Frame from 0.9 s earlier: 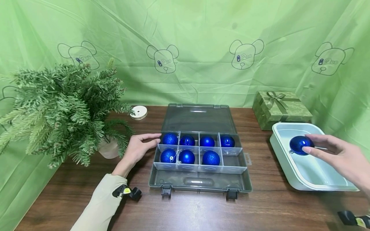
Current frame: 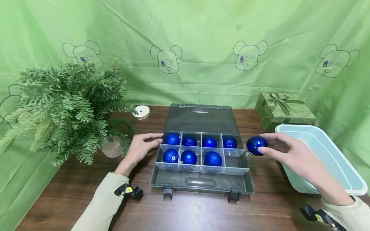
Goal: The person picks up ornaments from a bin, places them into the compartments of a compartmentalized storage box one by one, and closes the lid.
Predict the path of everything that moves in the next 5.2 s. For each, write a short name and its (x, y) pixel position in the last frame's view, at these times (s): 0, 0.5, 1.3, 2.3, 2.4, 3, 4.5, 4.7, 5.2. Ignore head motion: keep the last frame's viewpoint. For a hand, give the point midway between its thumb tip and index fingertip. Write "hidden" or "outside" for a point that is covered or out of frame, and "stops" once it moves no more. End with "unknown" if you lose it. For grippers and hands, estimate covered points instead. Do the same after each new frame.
shiny blue ball ornament: (257, 146) (238, 152) (232, 160) stops
left hand: (161, 138) (161, 138) (161, 138) (162, 131) stops
right hand: (261, 144) (240, 150) (235, 152) (240, 132) stops

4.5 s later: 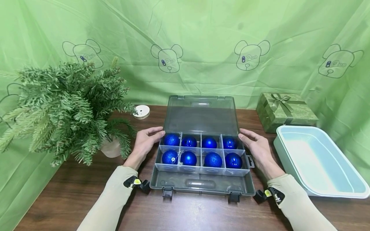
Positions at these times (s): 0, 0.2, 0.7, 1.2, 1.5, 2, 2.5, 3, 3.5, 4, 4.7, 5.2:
left hand: (162, 130) (162, 130) (162, 129) (162, 129) (161, 129) (161, 129) (159, 131) (157, 127) (159, 128) (160, 131) (160, 133) (159, 139)
right hand: (241, 132) (241, 132) (241, 130) (241, 130) (241, 132) (242, 133) (246, 134) (246, 131) (244, 133) (244, 135) (242, 138) (246, 143)

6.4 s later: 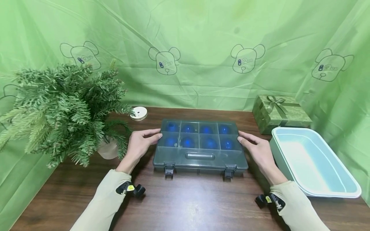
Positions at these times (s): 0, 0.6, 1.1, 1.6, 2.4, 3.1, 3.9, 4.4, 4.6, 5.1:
shiny blue ball ornament: (228, 144) (226, 138) (225, 133) (224, 131) (224, 130) (224, 130) (224, 130) (224, 129) (224, 127) (223, 123)
gray translucent compartment storage box: (200, 146) (199, 139) (199, 135) (199, 133) (199, 132) (199, 132) (199, 132) (199, 130) (199, 128) (199, 124)
left hand: (159, 133) (161, 126) (161, 122) (161, 121) (161, 120) (160, 120) (157, 134) (157, 137) (158, 134) (159, 131)
right hand: (239, 135) (238, 129) (236, 124) (236, 123) (235, 122) (237, 121) (241, 134) (240, 138) (239, 135) (237, 133)

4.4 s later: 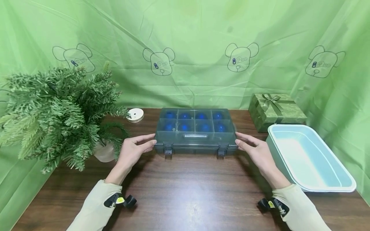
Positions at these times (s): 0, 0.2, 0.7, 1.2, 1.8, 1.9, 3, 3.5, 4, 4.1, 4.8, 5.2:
left hand: (153, 138) (154, 136) (156, 132) (156, 133) (157, 135) (159, 135) (164, 141) (165, 142) (165, 139) (165, 139) (165, 138) (162, 135)

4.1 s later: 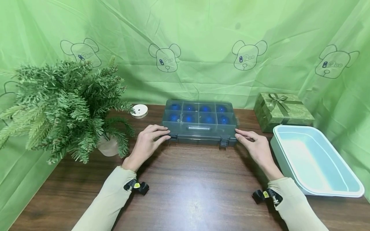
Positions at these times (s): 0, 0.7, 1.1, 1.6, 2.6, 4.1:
left hand: (168, 135) (168, 135) (166, 131) (161, 128) (160, 128) unknown
right hand: (236, 133) (236, 133) (236, 133) (236, 134) (231, 140) unknown

